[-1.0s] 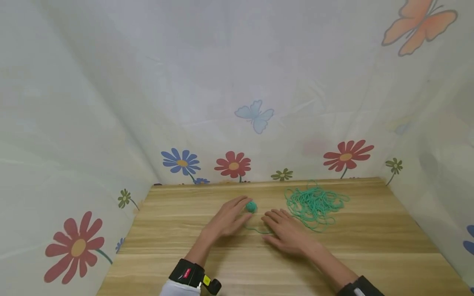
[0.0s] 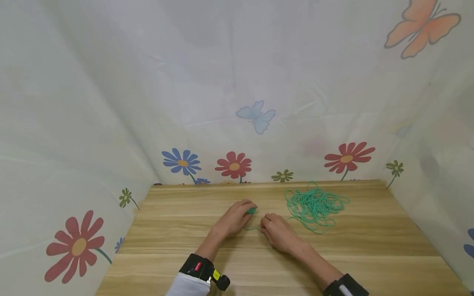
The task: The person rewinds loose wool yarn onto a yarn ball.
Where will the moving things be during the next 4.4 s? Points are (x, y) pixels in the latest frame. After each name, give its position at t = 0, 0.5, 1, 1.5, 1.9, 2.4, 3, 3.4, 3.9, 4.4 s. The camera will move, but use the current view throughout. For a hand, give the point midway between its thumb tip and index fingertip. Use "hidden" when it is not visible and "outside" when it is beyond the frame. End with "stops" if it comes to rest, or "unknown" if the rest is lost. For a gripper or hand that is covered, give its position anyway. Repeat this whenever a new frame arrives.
green yarn ball: (251, 211) (246, 213) (248, 206) (248, 198) (254, 197) (257, 200) (261, 202) (263, 203) (259, 200) (265, 208)
left hand: (258, 209) (254, 211) (254, 206) (253, 198) (259, 197) (261, 200) (264, 202) (264, 202) (262, 200) (265, 205)
right hand: (265, 227) (268, 225) (280, 224) (290, 231) (275, 220) (272, 210) (275, 212) (272, 213) (269, 218) (273, 216)

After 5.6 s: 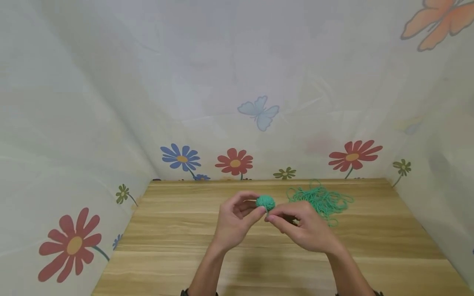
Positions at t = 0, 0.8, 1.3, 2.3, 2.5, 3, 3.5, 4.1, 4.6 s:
green yarn ball: (265, 204) (272, 219) (267, 210) (275, 221) (275, 224) (272, 220) (265, 205) (272, 220) (276, 227)
left hand: (265, 202) (274, 216) (270, 209) (273, 217) (275, 221) (275, 218) (267, 203) (271, 216) (278, 224)
right hand: (273, 220) (280, 209) (279, 213) (276, 218) (278, 213) (286, 207) (275, 222) (278, 219) (287, 207)

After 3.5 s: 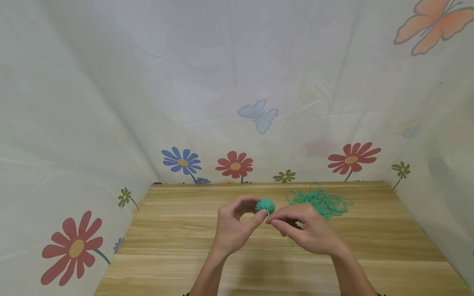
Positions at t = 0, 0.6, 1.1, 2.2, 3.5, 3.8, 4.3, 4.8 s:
green yarn ball: (265, 206) (272, 221) (276, 228) (266, 205) (268, 211) (267, 207) (271, 216) (279, 234)
left hand: (267, 205) (271, 218) (278, 225) (265, 204) (271, 210) (268, 205) (270, 214) (280, 230)
right hand: (275, 223) (278, 220) (286, 209) (274, 221) (284, 215) (280, 220) (280, 225) (286, 214)

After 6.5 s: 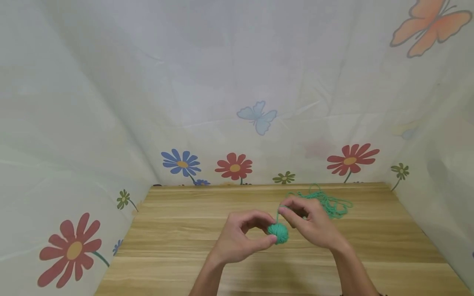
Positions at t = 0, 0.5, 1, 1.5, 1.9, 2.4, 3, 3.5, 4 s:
green yarn ball: (278, 234) (277, 228) (267, 210) (269, 213) (275, 227) (277, 229) (266, 211) (267, 209) (276, 231)
left hand: (277, 228) (279, 225) (269, 207) (268, 210) (274, 223) (279, 226) (269, 208) (266, 207) (276, 226)
right hand: (283, 212) (290, 209) (279, 221) (277, 228) (282, 215) (290, 206) (279, 219) (275, 230) (279, 219)

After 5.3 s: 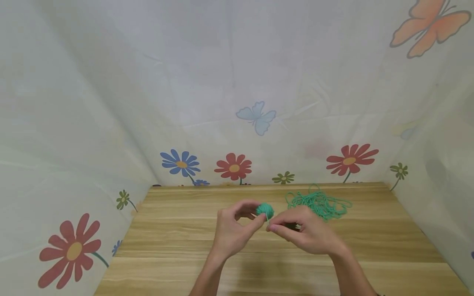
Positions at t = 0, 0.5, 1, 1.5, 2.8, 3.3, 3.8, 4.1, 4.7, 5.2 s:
green yarn ball: (265, 211) (267, 215) (275, 231) (274, 229) (272, 222) (278, 233) (271, 221) (267, 215) (268, 216) (277, 232)
left hand: (267, 209) (266, 211) (274, 227) (277, 226) (270, 220) (278, 229) (274, 219) (270, 213) (267, 212) (275, 227)
right hand: (274, 229) (274, 234) (280, 217) (285, 212) (277, 223) (282, 216) (282, 218) (279, 222) (277, 230) (281, 217)

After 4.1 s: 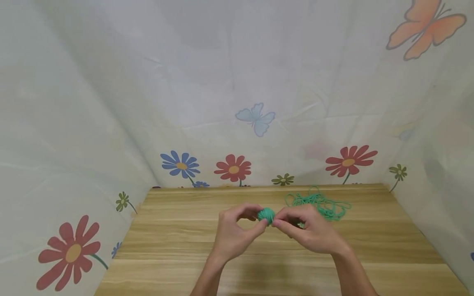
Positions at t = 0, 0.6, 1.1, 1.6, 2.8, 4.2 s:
green yarn ball: (267, 216) (268, 217) (276, 233) (276, 235) (267, 212) (269, 211)
left hand: (269, 214) (267, 213) (274, 228) (278, 230) (267, 210) (272, 207)

